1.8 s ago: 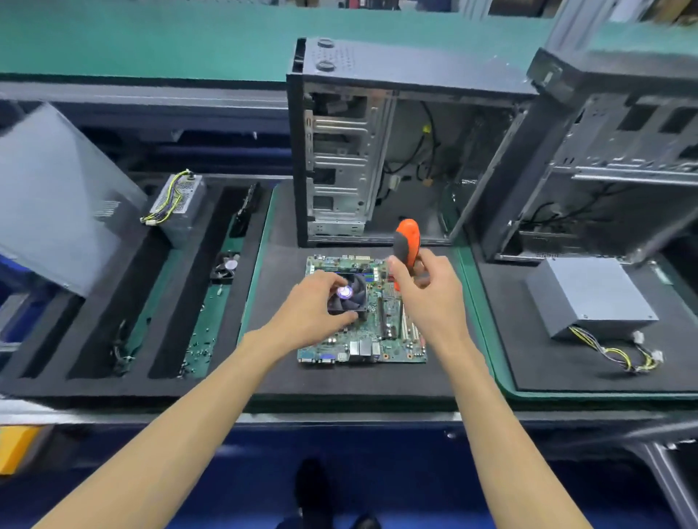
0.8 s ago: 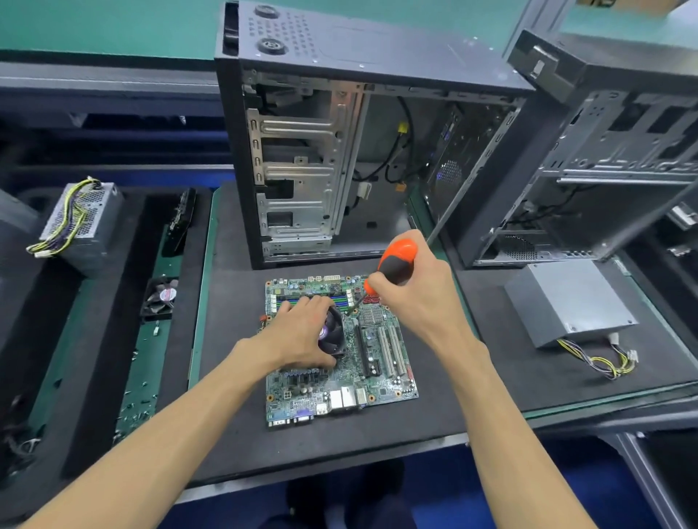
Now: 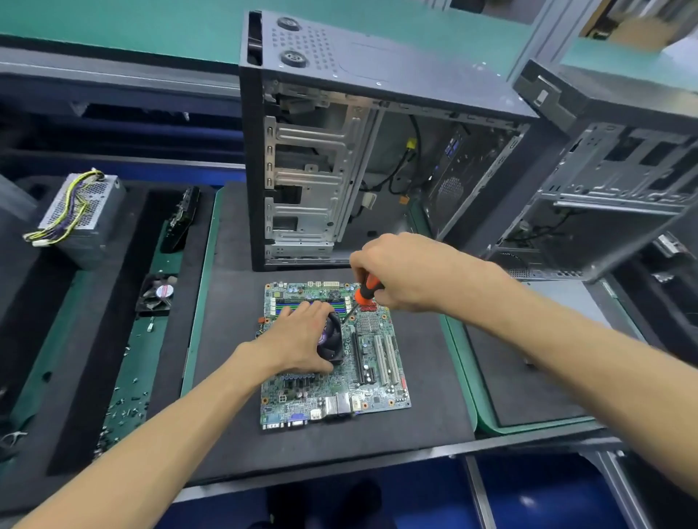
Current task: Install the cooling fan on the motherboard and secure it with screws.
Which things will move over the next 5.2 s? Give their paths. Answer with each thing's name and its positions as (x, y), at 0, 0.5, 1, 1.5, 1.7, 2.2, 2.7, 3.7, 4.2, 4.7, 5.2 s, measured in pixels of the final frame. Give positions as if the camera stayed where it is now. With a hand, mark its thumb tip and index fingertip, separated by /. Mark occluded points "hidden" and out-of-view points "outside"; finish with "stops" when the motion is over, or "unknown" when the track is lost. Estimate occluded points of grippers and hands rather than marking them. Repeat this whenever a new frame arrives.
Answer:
orange and black screwdriver: (368, 290) (363, 289) (375, 294) (380, 292) (365, 289) (363, 290) (333, 287) (315, 325) (313, 326) (294, 336) (280, 346)
left hand: (335, 365)/(332, 311) (345, 365)/(328, 311) (347, 365)/(327, 319) (348, 363)/(325, 317) (347, 363)/(326, 317) (347, 362)/(328, 308) (312, 372)/(285, 308) (318, 363)/(294, 316) (315, 365)/(290, 316) (315, 366)/(294, 320) (312, 372)/(287, 324)
right hand: (367, 287)/(361, 278) (361, 279)/(387, 286) (375, 292)/(401, 295) (379, 290)/(390, 276) (360, 285)/(383, 273) (363, 296)/(381, 292) (326, 305)/(334, 287) (312, 329)/(310, 317) (310, 326)/(309, 317) (295, 322)/(294, 322) (289, 338)/(296, 326)

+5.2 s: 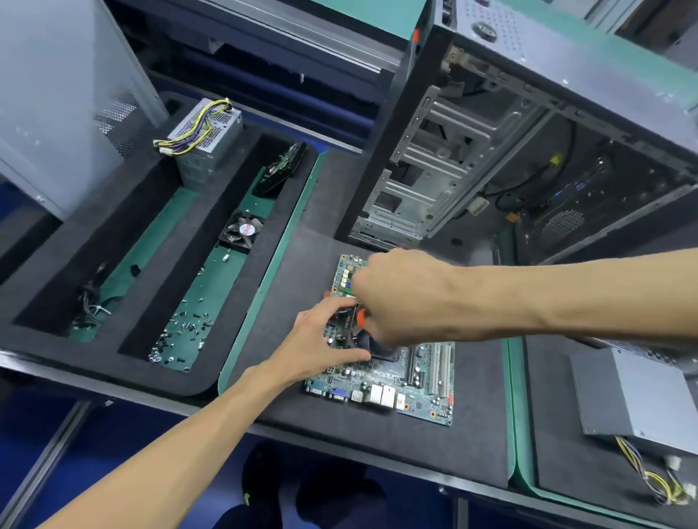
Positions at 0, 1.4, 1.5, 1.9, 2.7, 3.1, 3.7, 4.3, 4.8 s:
orange and black screwdriver: (362, 317) (371, 323) (372, 322) (381, 321) (447, 266) (479, 300) (476, 309) (473, 303) (456, 303)
left hand: (371, 355)/(360, 300) (373, 353)/(362, 298) (372, 350)/(360, 297) (371, 352)/(357, 299) (386, 354)/(372, 274) (408, 355)/(408, 297) stops
right hand: (370, 313)/(386, 303) (385, 322)/(405, 319) (375, 314)/(408, 323) (377, 326)/(389, 328) (449, 272)/(452, 261) (484, 304)/(474, 294) (482, 313)/(469, 301) (476, 307)/(467, 295) (465, 294)/(478, 294)

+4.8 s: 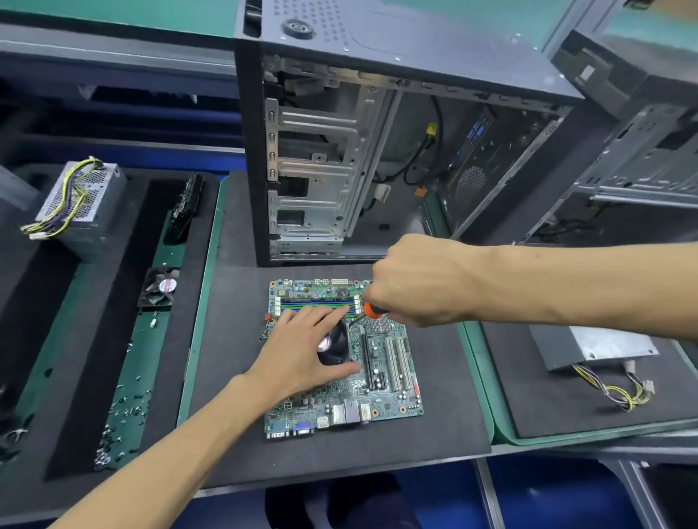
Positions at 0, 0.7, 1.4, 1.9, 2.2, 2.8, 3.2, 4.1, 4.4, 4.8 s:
orange and black screwdriver: (373, 310) (377, 298) (367, 298) (376, 304) (375, 299) (362, 305) (377, 312) (375, 310) (392, 312) (393, 321)
left hand: (359, 367)/(347, 306) (365, 361)/(346, 307) (362, 359)/(339, 309) (360, 363)/(338, 318) (362, 362)/(340, 314) (360, 353)/(339, 311) (360, 356)/(340, 311) (359, 353)/(339, 309) (360, 359)/(341, 316) (359, 359)/(339, 316)
right hand: (380, 297)/(390, 294) (378, 305)/(390, 296) (370, 294)/(375, 304) (389, 311)/(400, 317) (387, 292)/(397, 290) (357, 311)/(356, 322) (372, 327)/(386, 319) (353, 320)/(365, 334) (379, 323)/(393, 328) (385, 317)/(421, 342)

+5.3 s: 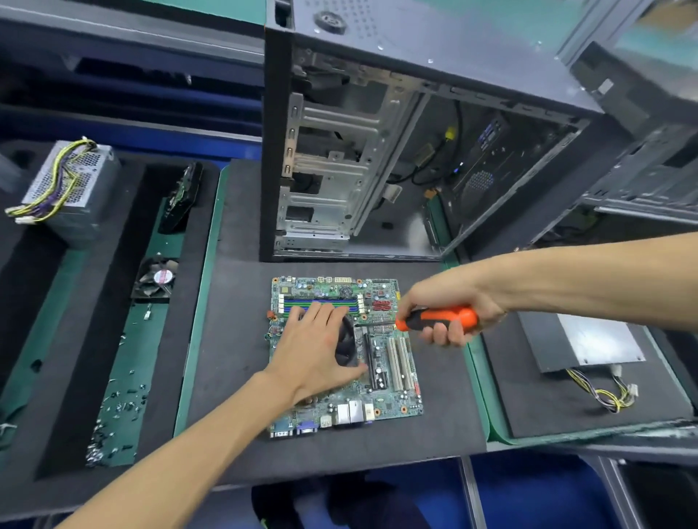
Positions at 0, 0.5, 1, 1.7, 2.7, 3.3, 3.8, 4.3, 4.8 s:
orange and black screwdriver: (412, 322) (418, 340) (415, 347) (396, 347) (397, 342) (404, 350) (403, 347) (409, 362) (410, 363)
left hand: (369, 366)/(344, 310) (354, 377)/(350, 306) stops
right hand: (398, 329)/(413, 332) (407, 340)/(420, 331) (403, 349)/(416, 338) (414, 332)/(407, 331) (396, 349)/(405, 350) (405, 345)/(419, 362) (406, 351)/(429, 362) (404, 362)/(411, 379) (402, 373)/(412, 368)

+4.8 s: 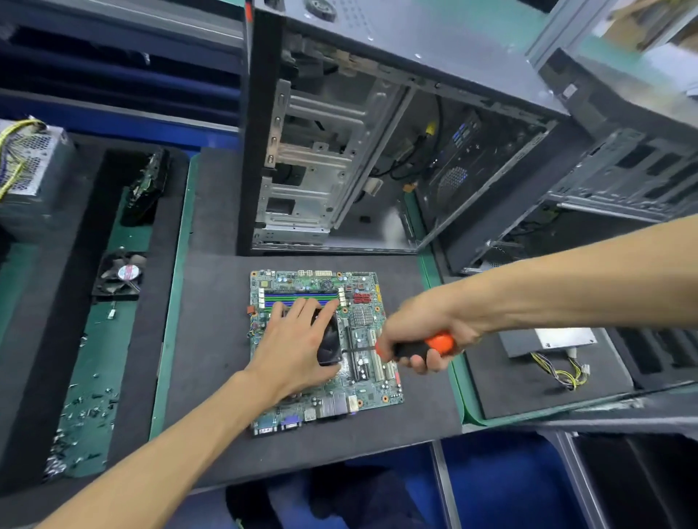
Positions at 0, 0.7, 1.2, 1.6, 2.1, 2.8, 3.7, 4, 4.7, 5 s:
orange and black screwdriver: (395, 349) (391, 350) (394, 336) (398, 355) (403, 351) (327, 299) (314, 292) (312, 294) (308, 295) (298, 303)
left hand: (339, 365)/(330, 301) (340, 364)/(330, 301) (343, 365)/(332, 300) (343, 368)/(332, 304) (345, 361)/(335, 295) (302, 333)/(272, 318) (306, 339)/(267, 317) (307, 339)/(271, 317) (307, 339)/(271, 319) (317, 343)/(271, 321)
right hand: (387, 359)/(397, 354) (384, 356)/(390, 377) (397, 336)/(421, 344) (401, 354)/(422, 378) (389, 356)/(405, 363) (315, 305)/(323, 292) (307, 295)/(321, 284) (302, 295)/(314, 285) (308, 292)/(326, 281) (308, 292)/(322, 289)

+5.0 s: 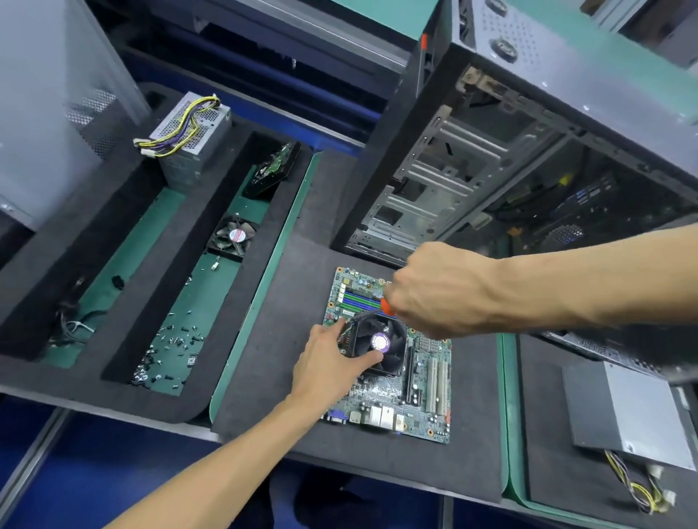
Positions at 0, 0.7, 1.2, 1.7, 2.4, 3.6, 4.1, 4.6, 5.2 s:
orange and black screwdriver: (387, 305) (390, 299) (384, 292) (377, 290) (394, 308) (391, 282) (380, 291) stops
left hand: (383, 350)/(343, 316) (390, 351)/(346, 337) (389, 351)/(350, 338) (387, 349)/(348, 338) (384, 348)/(349, 338) (375, 294)/(373, 303) (376, 298)/(374, 304) (363, 331)/(326, 291) (362, 324)/(332, 294)
right hand: (399, 298)/(413, 298) (393, 303)/(407, 305) (378, 290)/(413, 285) (362, 303)/(381, 305) (379, 305)/(402, 316) (381, 284)/(391, 295) (397, 285)/(391, 280) (383, 296)/(405, 302) (366, 289)/(366, 311)

